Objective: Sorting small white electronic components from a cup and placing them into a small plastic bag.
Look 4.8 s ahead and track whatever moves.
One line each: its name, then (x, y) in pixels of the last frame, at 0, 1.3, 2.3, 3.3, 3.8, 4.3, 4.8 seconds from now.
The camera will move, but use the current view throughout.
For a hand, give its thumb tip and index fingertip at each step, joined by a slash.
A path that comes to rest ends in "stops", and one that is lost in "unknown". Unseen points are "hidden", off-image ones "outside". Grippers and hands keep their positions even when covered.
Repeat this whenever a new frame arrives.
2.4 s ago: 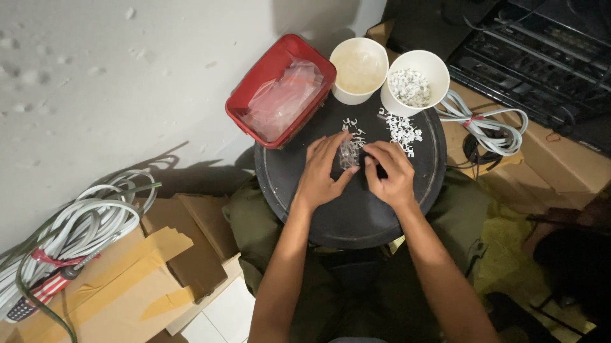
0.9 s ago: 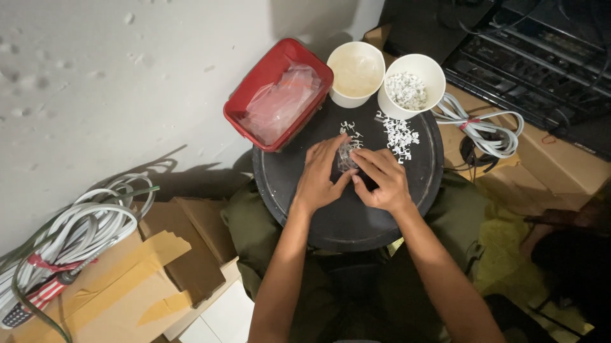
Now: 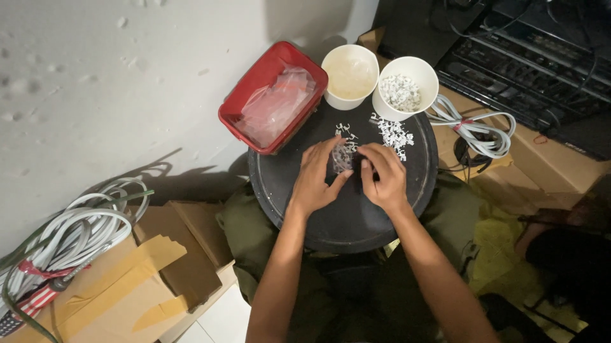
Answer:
small clear plastic bag: (341, 159) (336, 156) (338, 158) (337, 158) (336, 158) (325, 158) (317, 153)
left hand: (350, 172)/(340, 136) (346, 171)/(331, 133) (349, 172)/(335, 133) (348, 171)/(337, 139) (348, 172)/(332, 136) (339, 171)/(321, 136) (325, 166)/(310, 130)
right hand: (367, 158)/(357, 146) (363, 150)/(354, 147) (355, 163)/(358, 140) (341, 186)/(344, 153) (365, 157)/(360, 148) (356, 155)/(352, 148) (360, 152)/(356, 153)

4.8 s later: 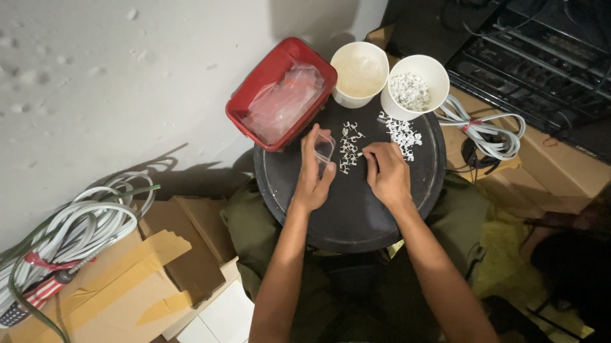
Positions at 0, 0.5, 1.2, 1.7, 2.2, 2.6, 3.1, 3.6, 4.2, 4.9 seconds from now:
small clear plastic bag: (325, 150) (331, 150) (333, 149) (341, 152) stops
left hand: (333, 163)/(318, 126) (341, 163)/(325, 127) (344, 163)/(328, 126) (351, 167)/(337, 129) (356, 171)/(339, 132) (355, 172)/(340, 132) (350, 166)/(344, 134) (351, 166)/(344, 133) (352, 167)/(342, 132) (354, 172)/(340, 133)
right hand: (368, 150)/(363, 151) (373, 154)/(362, 160) (363, 158)/(361, 149) (368, 152)/(367, 152) (362, 159)/(363, 142) (359, 171)/(361, 142) (353, 177)/(353, 146) (353, 176)/(353, 145) (353, 174)/(358, 142) (350, 181)/(353, 148)

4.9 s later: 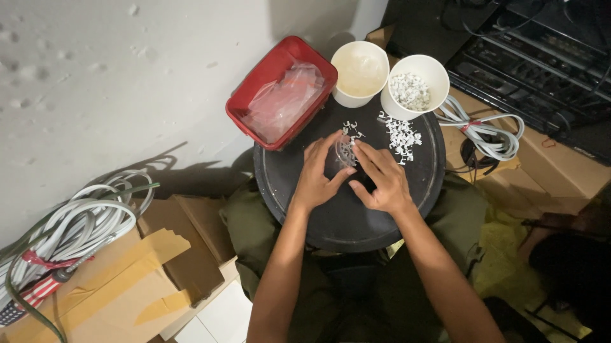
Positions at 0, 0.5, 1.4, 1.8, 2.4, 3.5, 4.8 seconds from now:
right hand: (350, 179)/(353, 147) (349, 179)/(352, 148) (350, 177)/(352, 146) (363, 166)/(365, 141) (362, 156)/(356, 144) (358, 156)/(359, 135) (362, 151)/(362, 149)

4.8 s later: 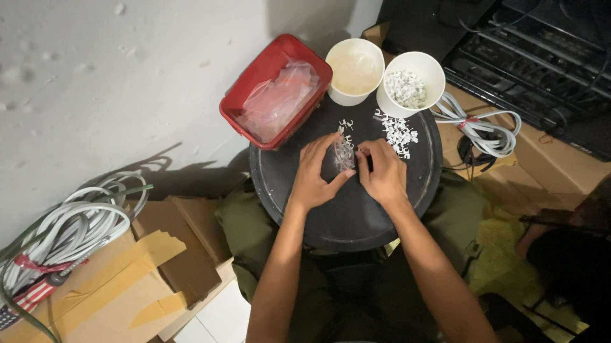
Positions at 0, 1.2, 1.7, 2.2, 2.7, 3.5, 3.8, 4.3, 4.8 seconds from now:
right hand: (360, 151)/(360, 148) (362, 150)/(358, 149) (362, 151)/(360, 149) (357, 159)/(367, 131) (351, 178)/(353, 144) (348, 178)/(349, 146) (348, 177)/(348, 147) (358, 166)/(357, 144) (360, 160)/(355, 154)

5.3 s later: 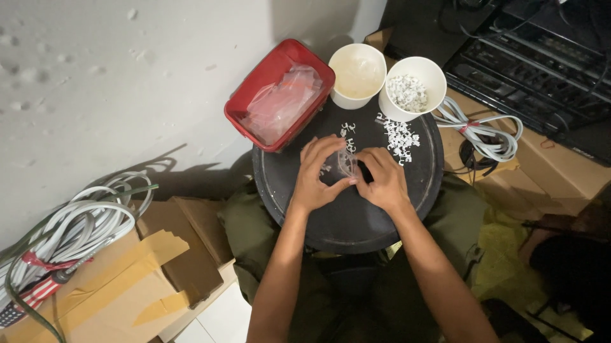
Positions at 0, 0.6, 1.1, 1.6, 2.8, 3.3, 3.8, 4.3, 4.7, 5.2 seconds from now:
small clear plastic bag: (345, 163) (333, 156) (328, 154) (331, 155) (335, 153) (336, 152) (340, 154) stops
left hand: (360, 180)/(347, 143) (349, 169)/(331, 133) (343, 166)/(323, 129) (346, 171)/(328, 131) (349, 168)/(330, 128) (350, 168)/(332, 129) (354, 171)/(337, 132) stops
right hand: (355, 164)/(354, 157) (358, 166)/(356, 160) (352, 166)/(353, 167) (356, 162)/(355, 163) (355, 162)/(359, 164) (360, 160)/(360, 160) (352, 177)/(362, 138) (344, 183)/(356, 141) stops

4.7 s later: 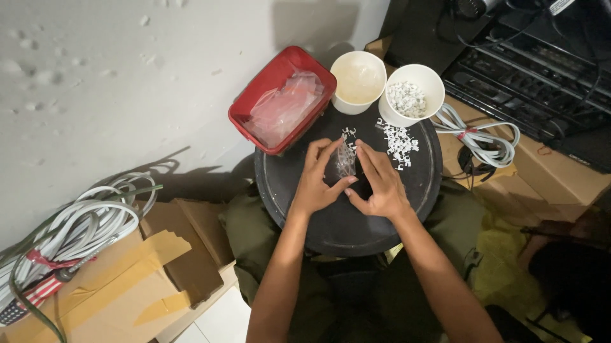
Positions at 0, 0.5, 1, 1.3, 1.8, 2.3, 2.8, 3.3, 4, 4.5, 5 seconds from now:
small clear plastic bag: (345, 160) (345, 159) (343, 158) (343, 157) (343, 158) (342, 159) (336, 158) (323, 157) (320, 156) (315, 156) (323, 163)
left hand: (357, 178)/(343, 141) (358, 177)/(342, 137) (355, 173)/(342, 138) (355, 175)/(341, 138) (356, 176)/(341, 137) (356, 177)/(341, 137) (349, 173)/(335, 137) (332, 168)/(317, 136) (332, 166)/(314, 134) (314, 172)/(315, 134) (340, 174)/(318, 139)
right hand: (345, 185)/(356, 145) (344, 187)/(356, 146) (342, 189)/(353, 149) (341, 188)/(351, 149) (341, 188)/(350, 150) (342, 187)/(347, 153) (358, 167)/(360, 146) (362, 162)/(350, 158) (354, 163)/(353, 158) (354, 165)/(353, 162) (363, 160)/(359, 162)

